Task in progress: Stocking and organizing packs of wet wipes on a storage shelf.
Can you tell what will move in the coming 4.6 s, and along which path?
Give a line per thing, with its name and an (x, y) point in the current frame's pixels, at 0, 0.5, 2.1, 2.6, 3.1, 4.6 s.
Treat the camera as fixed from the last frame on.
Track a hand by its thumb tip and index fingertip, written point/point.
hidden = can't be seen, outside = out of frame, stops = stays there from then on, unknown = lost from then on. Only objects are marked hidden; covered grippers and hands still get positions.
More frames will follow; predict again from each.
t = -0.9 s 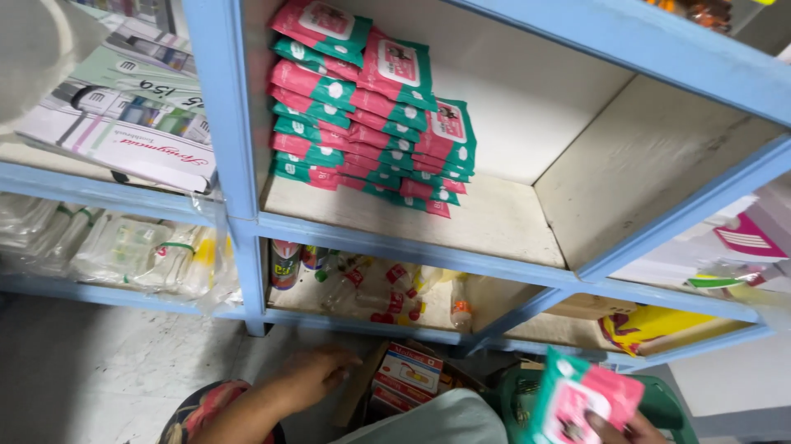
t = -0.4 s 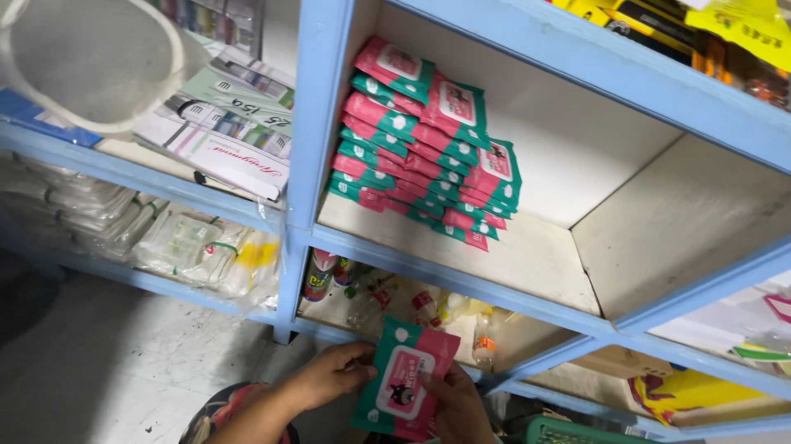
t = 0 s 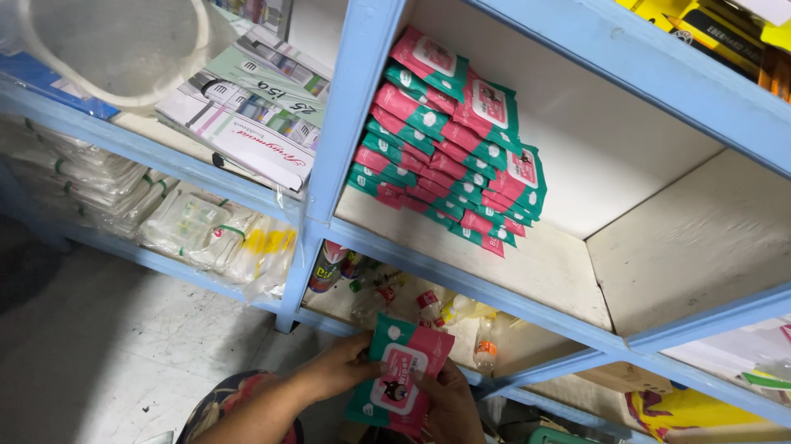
pink and teal wet wipes pack: (399, 377) (403, 385) (381, 381) (380, 366) (378, 375) (479, 291)
left hand: (386, 370)/(391, 348) (388, 373)/(393, 353) (367, 337)/(369, 341) (349, 322)/(356, 328) (357, 328)/(364, 336) (449, 312)/(465, 292)
right hand: (417, 372)/(416, 348) (437, 355)/(427, 344) unknown

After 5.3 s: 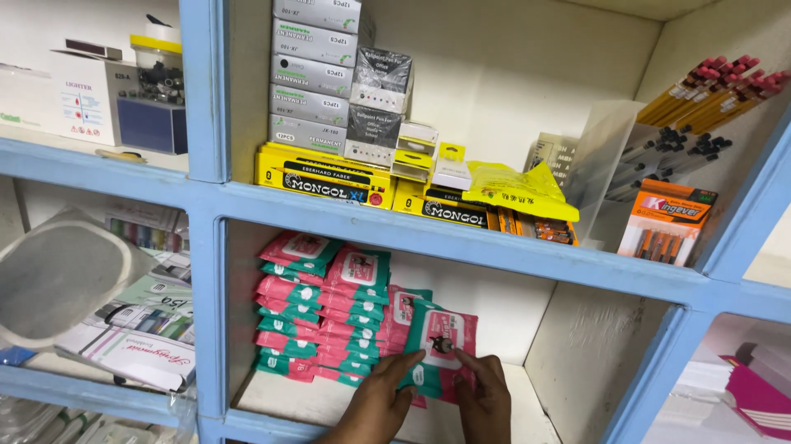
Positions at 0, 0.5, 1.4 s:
pink and teal wet wipes pack: (440, 347) (414, 316) (405, 302)
left hand: (409, 394)/(420, 353) (395, 355)/(403, 317) (358, 427)/(366, 411)
right hand: (457, 383)/(456, 352) (433, 339)/(428, 314) (407, 317)/(401, 298)

